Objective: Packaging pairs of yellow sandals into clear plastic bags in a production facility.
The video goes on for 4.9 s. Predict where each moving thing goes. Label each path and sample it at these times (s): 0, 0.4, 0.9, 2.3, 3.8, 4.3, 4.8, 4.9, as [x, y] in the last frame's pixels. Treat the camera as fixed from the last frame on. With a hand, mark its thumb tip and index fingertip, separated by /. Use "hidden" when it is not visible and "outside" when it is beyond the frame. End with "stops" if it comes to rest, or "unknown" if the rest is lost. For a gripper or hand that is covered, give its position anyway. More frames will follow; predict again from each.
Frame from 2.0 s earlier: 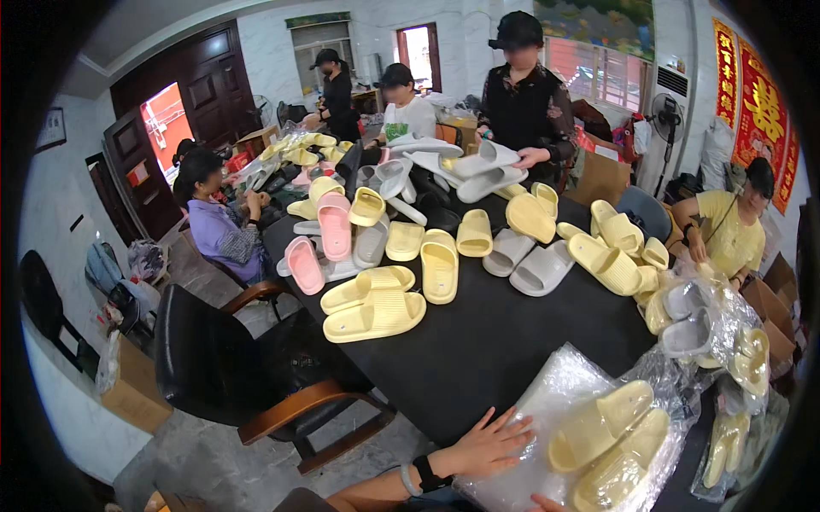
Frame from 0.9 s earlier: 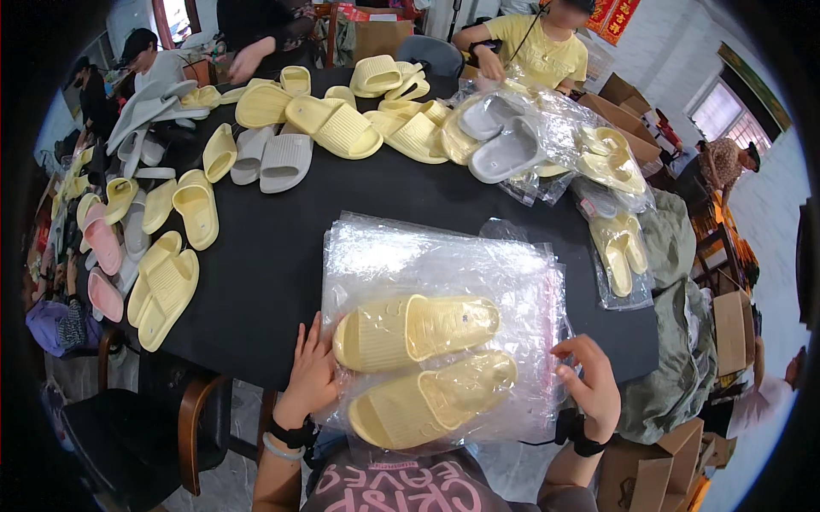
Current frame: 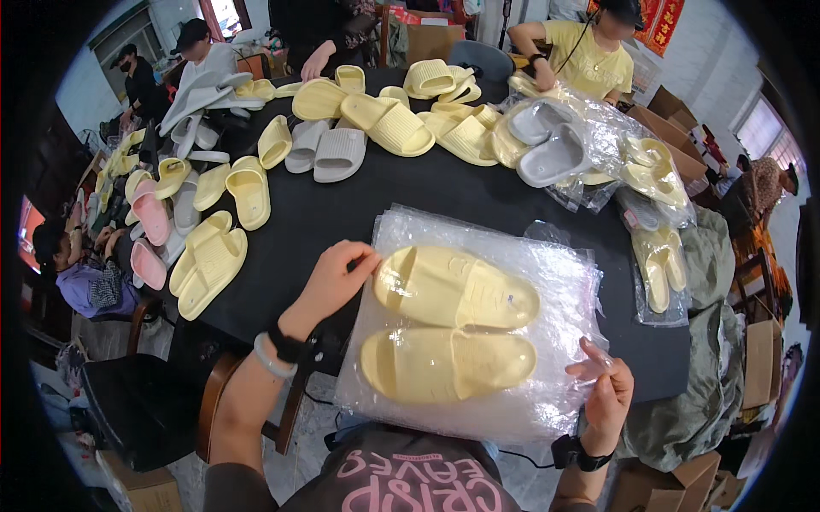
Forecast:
left hand: [374, 261]/[372, 260] [363, 284]/[363, 258] [344, 375]/[339, 349] [360, 371]/[343, 331] [397, 375]/[376, 325] [399, 376]/[378, 325] [365, 292]/[366, 256] [381, 249]/[379, 229]
right hand: [599, 380]/[589, 368] [555, 412]/[568, 364] [559, 424]/[571, 418] [534, 425]/[555, 396] [550, 322]/[548, 278] [572, 322]/[570, 300] [572, 329]/[560, 315] [557, 336]/[550, 315]

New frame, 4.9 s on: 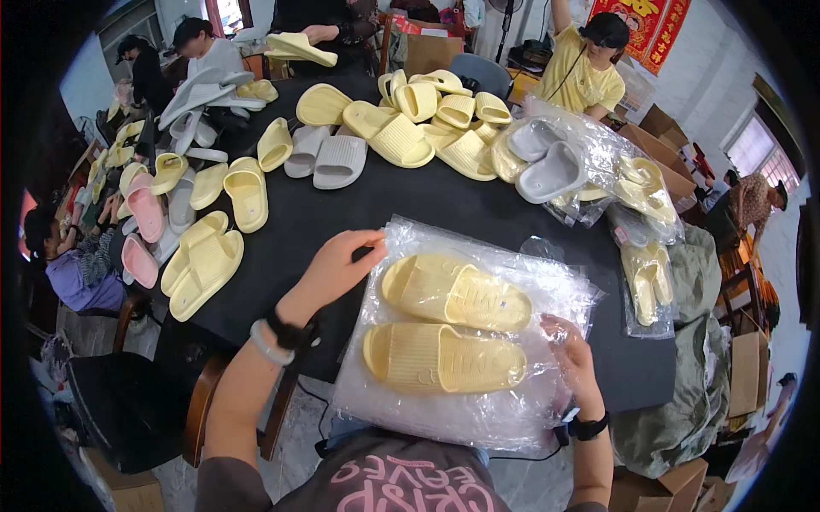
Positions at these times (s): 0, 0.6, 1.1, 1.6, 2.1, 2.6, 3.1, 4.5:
pair of yellow sandals: [450, 326] [450, 326] [450, 326] [450, 326] [444, 327] [445, 329] [475, 340] [506, 351]
clear plastic bag: [469, 330] [466, 328] [468, 336] [469, 336] [467, 336] [470, 337] [485, 343] [470, 340]
left hand: [386, 258]/[384, 238] [387, 232]/[387, 235] [383, 317]/[384, 275] [387, 325]/[380, 277] unknown
right hand: [552, 347]/[545, 327] [526, 359]/[537, 319] [533, 405]/[544, 341] [491, 368]/[465, 347] [475, 355]/[453, 336] [490, 345]/[476, 334] [533, 375]/[532, 356] [526, 380]/[516, 366]

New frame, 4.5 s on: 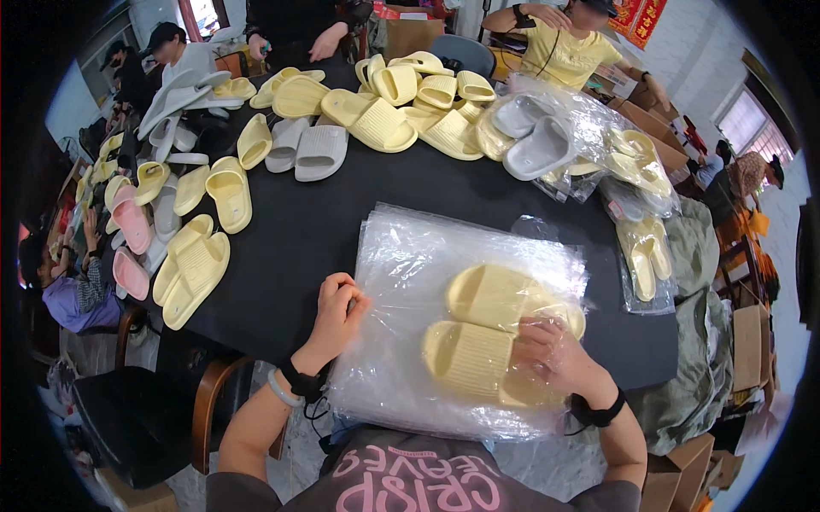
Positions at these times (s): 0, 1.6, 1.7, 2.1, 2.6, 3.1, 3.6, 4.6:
pair of yellow sandals: [502, 335] [566, 375] [462, 370] [507, 344] [505, 346] [502, 348] [503, 345] [527, 348]
left hand: [366, 303]/[358, 302] [396, 402]/[400, 356] [391, 394]/[398, 355] [395, 407]/[396, 357] [382, 238]/[384, 216] [375, 234]/[370, 229] [385, 351]/[386, 298] [490, 367]/[495, 362]
right hand: [525, 364]/[514, 350] [582, 431]/[596, 397] [488, 437]/[487, 408] [510, 376]/[513, 353] [503, 373]/[506, 350] [493, 370]/[496, 349] [499, 368]/[502, 352] [532, 379]/[548, 359]

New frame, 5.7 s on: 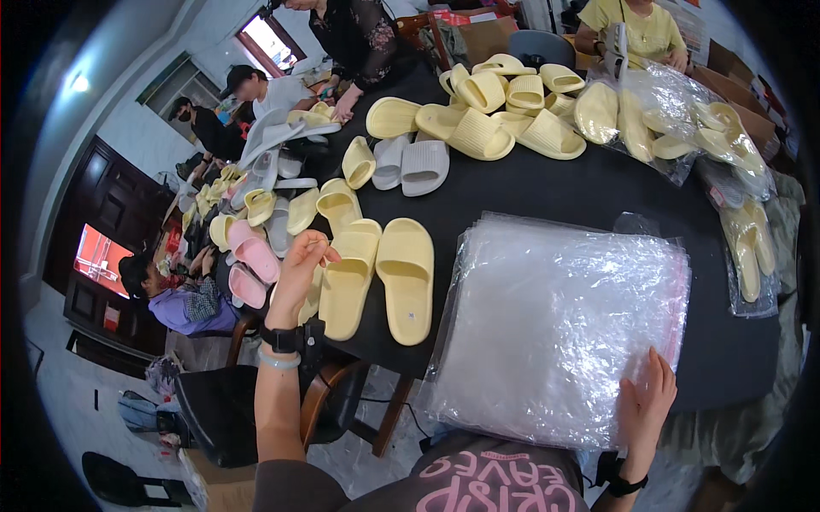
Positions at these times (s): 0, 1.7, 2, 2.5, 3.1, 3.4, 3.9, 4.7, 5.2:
pair of yellow sandals: [378, 279] [337, 212] stops
pair of yellow sandals: [748, 246] [748, 246] [748, 246] [748, 246] [747, 241] [749, 267] [745, 274] [577, 319] [577, 319]
clear plastic bag: [750, 257] [750, 257] [750, 257] [750, 257] [749, 252] [751, 271] [758, 265] [578, 331] [578, 329]
left hand: [325, 243]/[328, 242] [362, 245]/[357, 223] [486, 380]/[495, 333] [507, 386]/[512, 339] unknown
right hand: [632, 388]/[655, 352] [632, 390]/[654, 356] [627, 397]/[653, 353] [603, 392]/[623, 352] [740, 287]/[742, 286] [762, 292]/[763, 288] unknown

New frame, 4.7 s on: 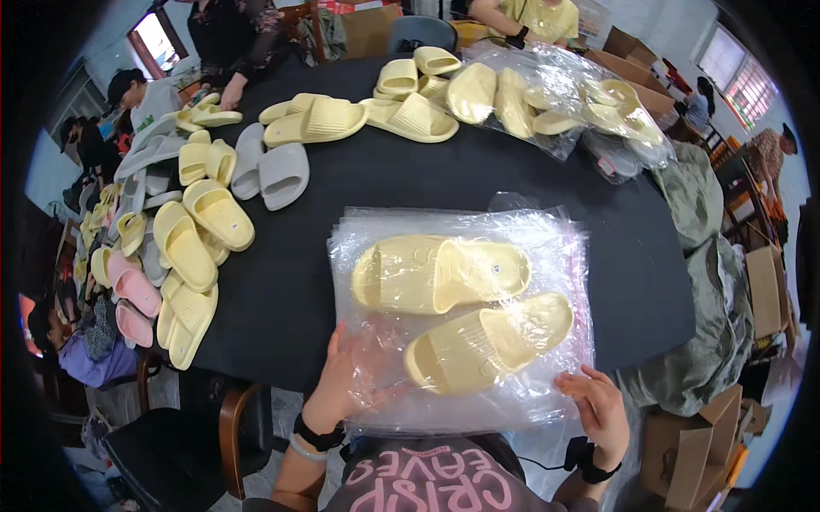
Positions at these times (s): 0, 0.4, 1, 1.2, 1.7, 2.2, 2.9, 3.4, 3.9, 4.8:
pair of yellow sandals: [464, 308] [464, 310] [472, 316] [468, 317] [466, 323] [461, 323] [449, 330] [448, 330] [501, 328] [482, 343]
clear plastic bag: [468, 320] [469, 321] [473, 328] [467, 330] [461, 332] [472, 333] [458, 339] [464, 338] [471, 339] [450, 333]
left hand: [405, 387]/[398, 334] [321, 343]/[326, 332] [348, 385]/[341, 377] [348, 396]/[345, 392] [347, 397]/[340, 373] [384, 373]/[367, 322] [392, 377]/[367, 320] [386, 375]/[371, 323] [392, 374]/[372, 321] [386, 376]/[365, 325]
right hand: [575, 398]/[565, 389] [588, 359]/[582, 353] [607, 357]/[586, 365] [602, 359]/[579, 370] [623, 353]/[595, 355] [526, 350]/[515, 313] [479, 335]/[457, 316] [462, 358]/[461, 349] [536, 364]/[529, 358] [517, 418]/[527, 396]

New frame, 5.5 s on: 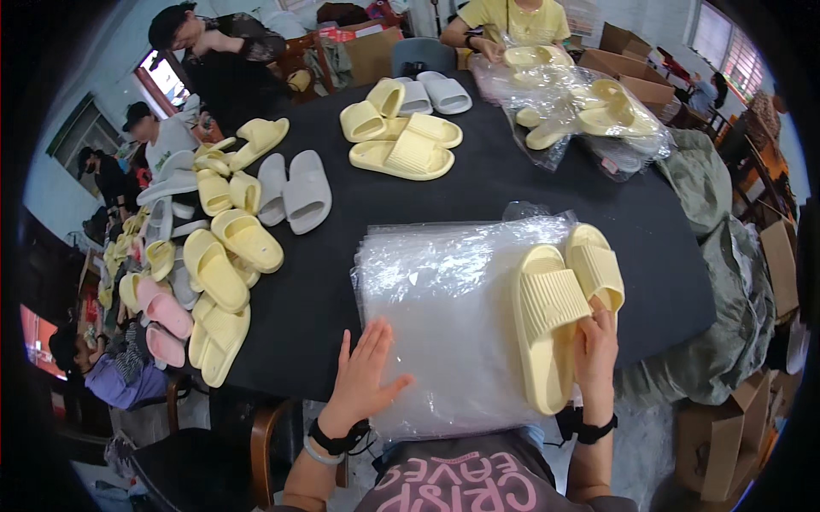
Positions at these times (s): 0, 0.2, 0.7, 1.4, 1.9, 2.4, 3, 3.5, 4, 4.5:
pair of yellow sandals: [570, 307] [553, 309] [521, 333] [510, 323] [509, 320] [504, 320] [507, 327] [508, 325] [518, 332] [519, 332]
left hand: [412, 380]/[385, 326] [398, 369]/[380, 310] [410, 342]/[394, 285] [416, 322]/[398, 268] [415, 323]/[398, 269] [377, 340]/[373, 282] [351, 405]/[362, 367] [408, 393]/[429, 363] [447, 450]/[468, 431] [431, 435]/[441, 397]
right hand: [580, 329]/[578, 320] [567, 349]/[564, 334] [531, 360]/[529, 348] [511, 357]/[517, 352] [506, 357]/[514, 354] [503, 358]/[511, 353] [507, 360]/[516, 355] [505, 359]/[509, 350] [525, 373]/[518, 352] [617, 377]/[607, 355]

